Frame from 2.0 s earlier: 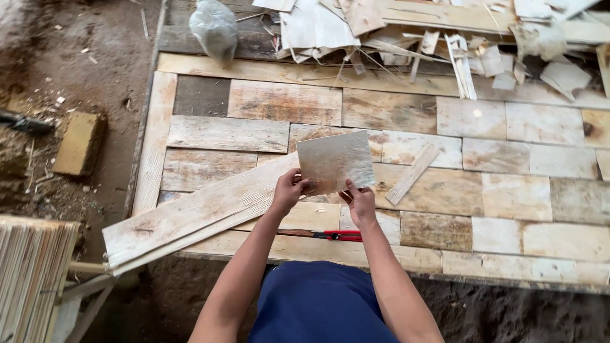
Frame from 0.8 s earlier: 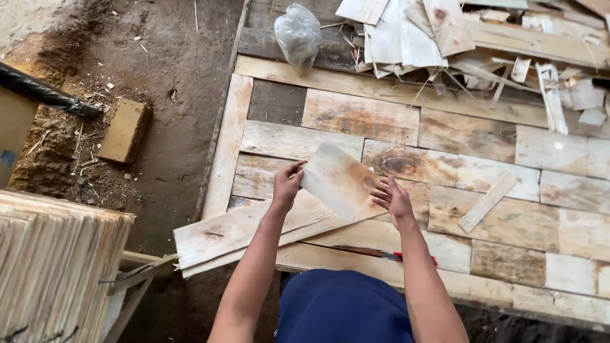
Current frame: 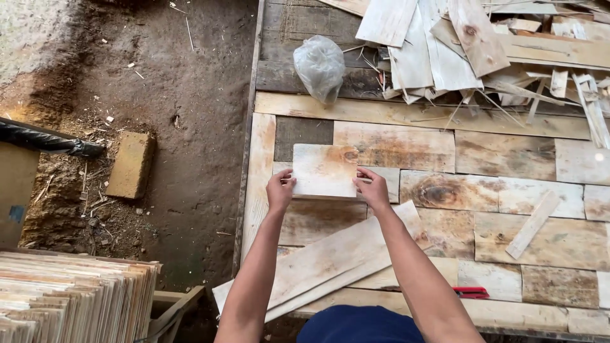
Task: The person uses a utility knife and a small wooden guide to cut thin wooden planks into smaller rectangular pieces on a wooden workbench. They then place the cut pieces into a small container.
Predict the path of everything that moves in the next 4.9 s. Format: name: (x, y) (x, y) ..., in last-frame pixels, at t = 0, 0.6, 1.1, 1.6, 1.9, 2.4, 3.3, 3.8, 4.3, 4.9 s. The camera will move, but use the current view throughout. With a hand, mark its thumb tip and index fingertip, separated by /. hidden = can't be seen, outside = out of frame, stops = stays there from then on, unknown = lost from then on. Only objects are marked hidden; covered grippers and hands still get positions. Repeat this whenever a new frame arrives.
small rectangular wood piece with a knot: (325, 171) (305, 142) (303, 139) (308, 153) (335, 202) (390, 232) (420, 220) (423, 223) (422, 238) (441, 244)
red utility knife: (463, 293) (463, 293) (463, 293) (463, 293) (463, 293) (463, 293) (481, 284) (494, 223) (494, 223) (479, 227)
left hand: (295, 181)/(292, 172) (277, 151)/(273, 143) (278, 152)/(272, 142) (280, 159)/(260, 148) (318, 188)/(317, 180) (370, 223)/(369, 217) (405, 218)/(399, 211) (409, 220)/(404, 215) (409, 238)/(400, 234) (460, 254)/(450, 224)
right hand: (353, 180)/(358, 170) (331, 150)/(333, 140) (330, 149)/(332, 141) (340, 147)/(340, 143) (357, 175)/(359, 168) (460, 269)/(459, 259) (495, 291)/(486, 278) (500, 226)/(492, 235) (487, 232)/(487, 230) (478, 234)/(475, 236)

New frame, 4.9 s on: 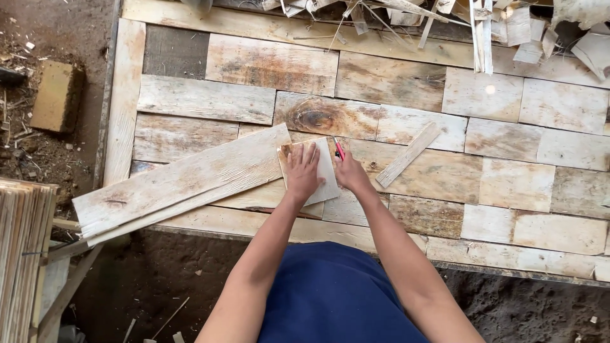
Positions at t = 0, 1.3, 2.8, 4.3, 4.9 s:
red utility knife: (340, 152) (330, 152) (326, 151) (336, 180) (339, 169)
left hand: (324, 181)/(318, 151) (322, 182)/(318, 151) (316, 173)/(318, 152) (323, 179)/(318, 148) (323, 180)/(317, 150)
right hand: (336, 159)/(340, 164) (328, 158)/(334, 161) (320, 158)/(330, 160) (331, 185)/(339, 188) (330, 172)/(340, 177)

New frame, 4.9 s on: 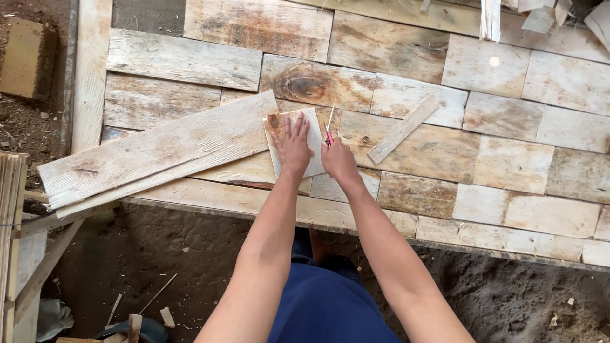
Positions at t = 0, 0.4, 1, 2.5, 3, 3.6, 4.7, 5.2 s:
red utility knife: (330, 140) (320, 118) (319, 120) (325, 147) (327, 157) (329, 168) (340, 190) (355, 192)
left hand: (312, 154)/(307, 121) (312, 154)/(307, 122) (311, 154)/(308, 122) (312, 153)/(308, 122) (312, 153)/(307, 121) (312, 152)/(307, 120) (314, 151)/(304, 122) (276, 151)/(264, 144)
right hand: (320, 144)/(330, 150) (309, 122)/(320, 129) (308, 128)/(319, 134) (318, 151)/(328, 156) (320, 162)/(329, 169) (324, 175)/(332, 180) (332, 198)/(341, 203) (353, 203)/(362, 193)

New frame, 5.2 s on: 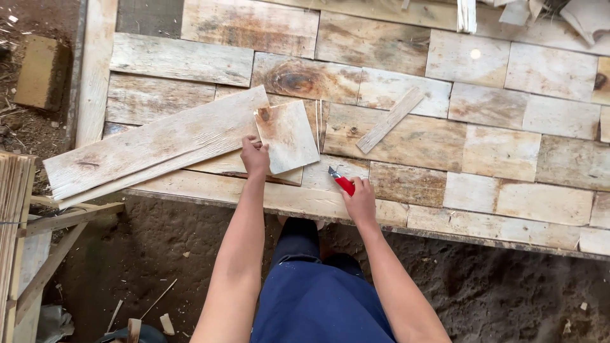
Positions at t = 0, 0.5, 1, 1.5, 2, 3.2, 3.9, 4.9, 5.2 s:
small rectangular wood piece with a knot: (287, 137) (262, 121) (221, 104) (175, 118) (170, 58) (152, 9) (142, 1) (148, 4) (151, 7)
red utility knife: (345, 184) (360, 192) stops
left hand: (268, 146)/(256, 139) (258, 150)/(250, 142) (214, 130)/(207, 123) (161, 95)/(161, 81) (149, 70)/(143, 60) (140, 41)/(123, 20) (136, 27)/outside (135, 23)/outside (138, 28)/(130, 0)
right hand: (342, 192)/(350, 183) (316, 167)/(323, 162) (258, 126)/(258, 121) (198, 88)/(201, 83) (199, 73)/(206, 67) (181, 23)/(187, 16) (176, 17)/outside stops

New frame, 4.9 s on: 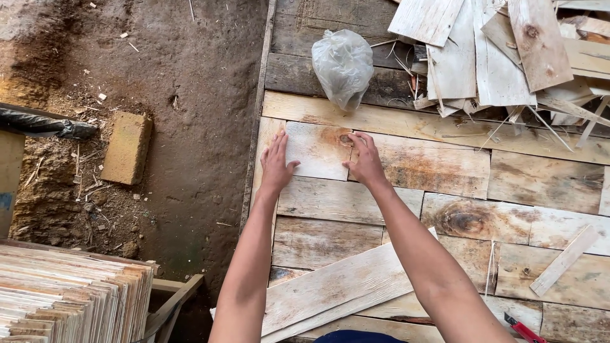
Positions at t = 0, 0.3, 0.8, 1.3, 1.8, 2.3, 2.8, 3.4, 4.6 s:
bunch of long thin wooden planks: (334, 289) (334, 289) (334, 289) (334, 289) (334, 289) (334, 289) (327, 291) (328, 290) (351, 292)
left hand: (299, 165)/(288, 137) (297, 166)/(291, 139) (302, 170)/(292, 140) (304, 171)/(295, 140) (304, 171)/(295, 152) (334, 246)/(332, 235) (356, 309)/(347, 261) (363, 316)/(351, 265) (393, 327)/(402, 273)
right hand: (343, 167)/(348, 137) (344, 167)/(351, 135) (343, 167)/(350, 136) (340, 171)/(350, 139) (341, 172)/(349, 144) (357, 220)/(360, 203) (400, 263)/(409, 251) (417, 307)/(417, 299) (454, 285)/(451, 277)

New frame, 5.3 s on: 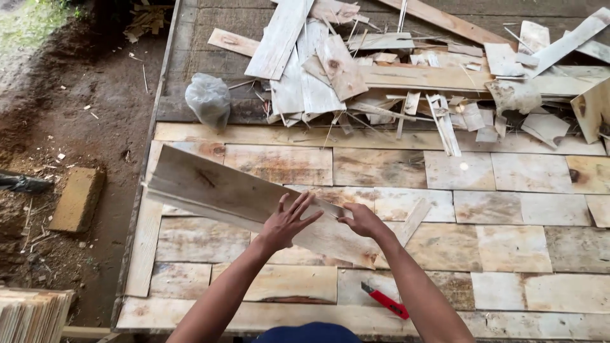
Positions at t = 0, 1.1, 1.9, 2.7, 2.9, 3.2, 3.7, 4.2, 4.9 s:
red utility knife: (385, 300) (385, 300) (385, 300) (385, 300) (385, 300) (385, 300) (385, 300) (385, 300) (456, 288)
bunch of long thin wooden planks: (262, 207) (316, 64) stops
narrow wooden guide strip: (412, 223) (412, 223) (395, 209) (351, 110) (355, 47) (349, 76) (346, 80) stops
left hand: (286, 245)/(318, 214) (274, 203)/(270, 188) (276, 201)/(270, 187) (273, 200)/(269, 186) (274, 202)/(269, 185) (275, 205)/(269, 186) (277, 202)/(270, 187) (355, 262)/(358, 249) (449, 293)/(445, 290)
right hand: (338, 220)/(340, 216) (357, 106)/(358, 108) (387, 216)/(394, 219) (337, 121)/(341, 127) (341, 63)/(355, 61) (334, 80)/(344, 54) (365, 233)/(376, 220) outside outside

